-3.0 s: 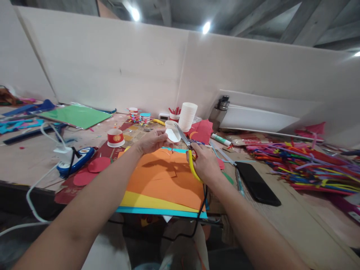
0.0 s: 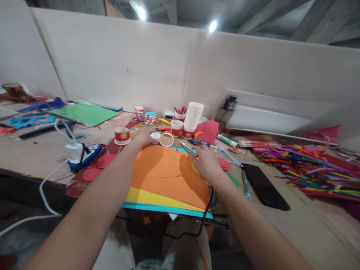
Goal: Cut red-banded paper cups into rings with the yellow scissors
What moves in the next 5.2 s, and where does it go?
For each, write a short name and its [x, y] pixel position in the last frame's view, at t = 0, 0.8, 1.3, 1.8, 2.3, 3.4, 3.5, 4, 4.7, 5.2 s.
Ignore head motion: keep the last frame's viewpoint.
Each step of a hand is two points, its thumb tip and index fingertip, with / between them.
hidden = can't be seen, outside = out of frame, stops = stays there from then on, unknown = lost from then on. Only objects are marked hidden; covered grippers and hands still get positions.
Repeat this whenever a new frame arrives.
white cup base with thin red band: [155, 136] [179, 130] [184, 130] [184, 128] [185, 129] [186, 131] [186, 131] [185, 130] [184, 131] [176, 124]
white cup base with thin red band: [155, 140] [179, 134] [181, 131] [180, 130] [180, 129] [180, 130] [180, 130] [180, 130] [178, 131] [174, 129]
left hand: [158, 142]/[157, 134] [182, 138]/[183, 125] [186, 139]/[186, 125] [185, 138]/[183, 123] [185, 137]/[186, 121] [183, 138]/[185, 124] [183, 138]/[185, 124] [184, 138]/[185, 123] [180, 133]/[184, 122] [168, 119]/[179, 122]
right hand: [191, 154]/[193, 149] [183, 134]/[184, 125] [188, 132]/[188, 130] [186, 132]/[187, 130] [185, 134]/[189, 125] [184, 137]/[185, 124] [184, 137]/[185, 124] [183, 138]/[185, 124] [181, 139]/[185, 122] [181, 137]/[187, 121]

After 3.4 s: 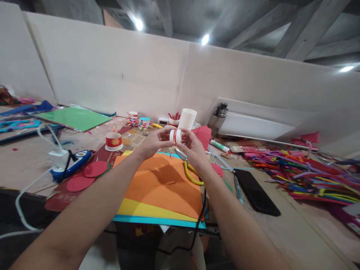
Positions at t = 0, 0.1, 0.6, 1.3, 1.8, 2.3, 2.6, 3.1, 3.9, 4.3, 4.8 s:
white cup base with thin red band: [178, 137] [178, 137] [178, 136] [176, 137] [169, 129] [176, 136] [176, 138] [177, 137] [175, 141] [174, 140] [176, 136]
left hand: [176, 144]/[178, 130] [176, 144]/[178, 130] [176, 144]/[178, 129] [172, 139]/[176, 128] [161, 125]/[172, 128] [169, 133]/[176, 134] [169, 135]/[176, 132] [170, 135]/[177, 134] [175, 140]/[178, 138] [175, 139]/[176, 137] [169, 132]/[174, 132]

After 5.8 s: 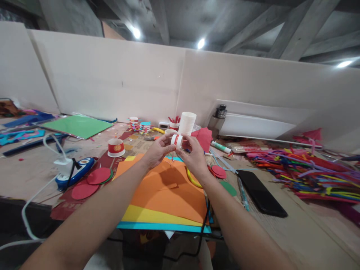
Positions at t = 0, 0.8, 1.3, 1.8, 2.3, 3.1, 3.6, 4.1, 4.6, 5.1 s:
white cup base with thin red band: [179, 141] [180, 143] [178, 145] [167, 136] [176, 145] stops
white cup base with thin red band: [174, 140] [175, 142] [174, 144] [165, 140] [171, 148] [174, 146] stops
left hand: [177, 146]/[177, 133] [179, 151]/[179, 137] [178, 150]/[179, 139] [164, 135]/[167, 133] [172, 137]/[178, 142] [173, 141]/[178, 142] [175, 143]/[177, 143] [176, 146]/[179, 142] [177, 149]/[180, 142] [176, 152]/[179, 139]

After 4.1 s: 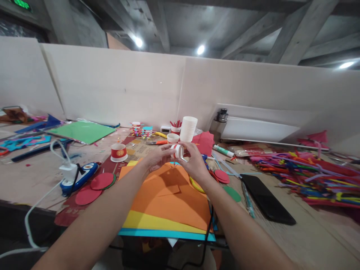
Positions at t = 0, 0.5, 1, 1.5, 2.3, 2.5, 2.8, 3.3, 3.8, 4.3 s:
white cup base with thin red band: [179, 151] [180, 151] [179, 150] [178, 149] [167, 144] [153, 140] [153, 150] [150, 149] stops
white cup base with thin red band: [174, 151] [174, 150] [175, 148] [174, 148] [164, 146] [151, 142] [152, 152] [154, 153] hidden hidden
bottomless red-banded paper cup: hidden hidden hidden hidden [170, 155] [170, 155] [170, 155] [170, 152] [183, 143] [171, 142]
left hand: [177, 151]/[180, 146] [178, 153]/[181, 146] [178, 156]/[181, 144] [178, 149]/[179, 145] [166, 143]/[167, 140] [152, 139]/[152, 137] [152, 150]/[151, 145] [151, 146]/[151, 143] [173, 147]/[174, 141] [173, 143]/[170, 140]
right hand: [175, 157]/[177, 143] [177, 157]/[178, 144] [176, 156]/[178, 143] [175, 155]/[178, 141] [180, 151]/[184, 140] [184, 150]/[186, 144] [177, 158]/[176, 153] [173, 162]/[173, 153] [183, 149]/[182, 150] [179, 149]/[176, 150]

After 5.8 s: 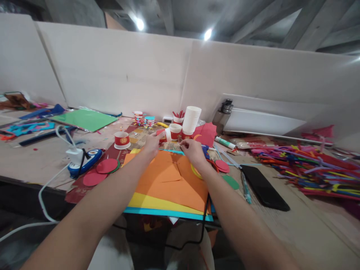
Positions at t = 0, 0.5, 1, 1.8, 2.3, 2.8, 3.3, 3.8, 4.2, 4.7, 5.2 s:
yellow-handled scissors: [193, 167] [193, 167] [193, 167] [193, 167] [193, 167] [193, 167] [193, 167] [193, 167] [193, 167] [194, 160] [194, 159]
bottomless red-banded paper cup: [164, 136] [164, 134] [165, 133] [169, 138] [180, 137] [176, 134] [182, 140] [182, 137] [142, 112] [169, 131] [169, 133]
thin red paper strip: [182, 145] [170, 207] [170, 207] hidden hidden hidden hidden hidden hidden hidden hidden
left hand: [167, 131]/[165, 132] [166, 128]/[163, 130] [164, 128]/[163, 128] [169, 134]/[168, 135] [179, 138]/[179, 138] [180, 142]/[179, 133] [185, 151]/[184, 134] [181, 139]/[181, 139] [137, 110]/[142, 112] [169, 127]/[168, 128] [173, 133]/[170, 132]
right hand: [183, 147]/[179, 146] [174, 162]/[173, 162] [168, 168]/[164, 171] [174, 170]/[166, 172] [179, 143]/[186, 132] [181, 140]/[178, 141] [180, 144]/[183, 136] [182, 142]/[185, 134] [184, 142]/[186, 139] [192, 162]/[195, 158] [197, 164]/[197, 160]

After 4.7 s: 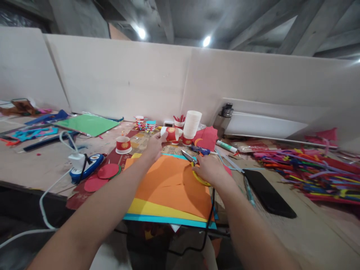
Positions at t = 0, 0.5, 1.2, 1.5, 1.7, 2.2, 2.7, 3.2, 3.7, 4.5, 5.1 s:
yellow-handled scissors: [195, 165] [194, 164] [193, 148] [205, 146] [202, 148] [198, 145] [197, 145] [194, 148] [185, 152] [188, 152] [204, 146]
bottomless red-banded paper cup: [169, 135] [170, 137] [166, 133] [180, 138] [186, 143] [185, 142] [184, 141] [171, 134] [172, 137] [163, 130] [181, 149]
left hand: [169, 131]/[169, 133] [173, 138]/[171, 136] [166, 131]/[165, 132] [179, 141]/[180, 141] [183, 145]/[185, 146] [183, 144]/[181, 146] [184, 143]/[183, 145] [167, 133]/[171, 137] [171, 134]/[173, 140] [164, 129]/[163, 133] [183, 147]/[181, 137]
right hand: [193, 166]/[196, 162] [198, 168]/[198, 164] [187, 157]/[188, 144] [191, 145]/[199, 140] [189, 147]/[197, 140] [186, 147]/[195, 140] [187, 146]/[193, 139] [185, 146]/[186, 144] [180, 152]/[181, 148] [180, 153]/[183, 148] [190, 146]/[196, 138]

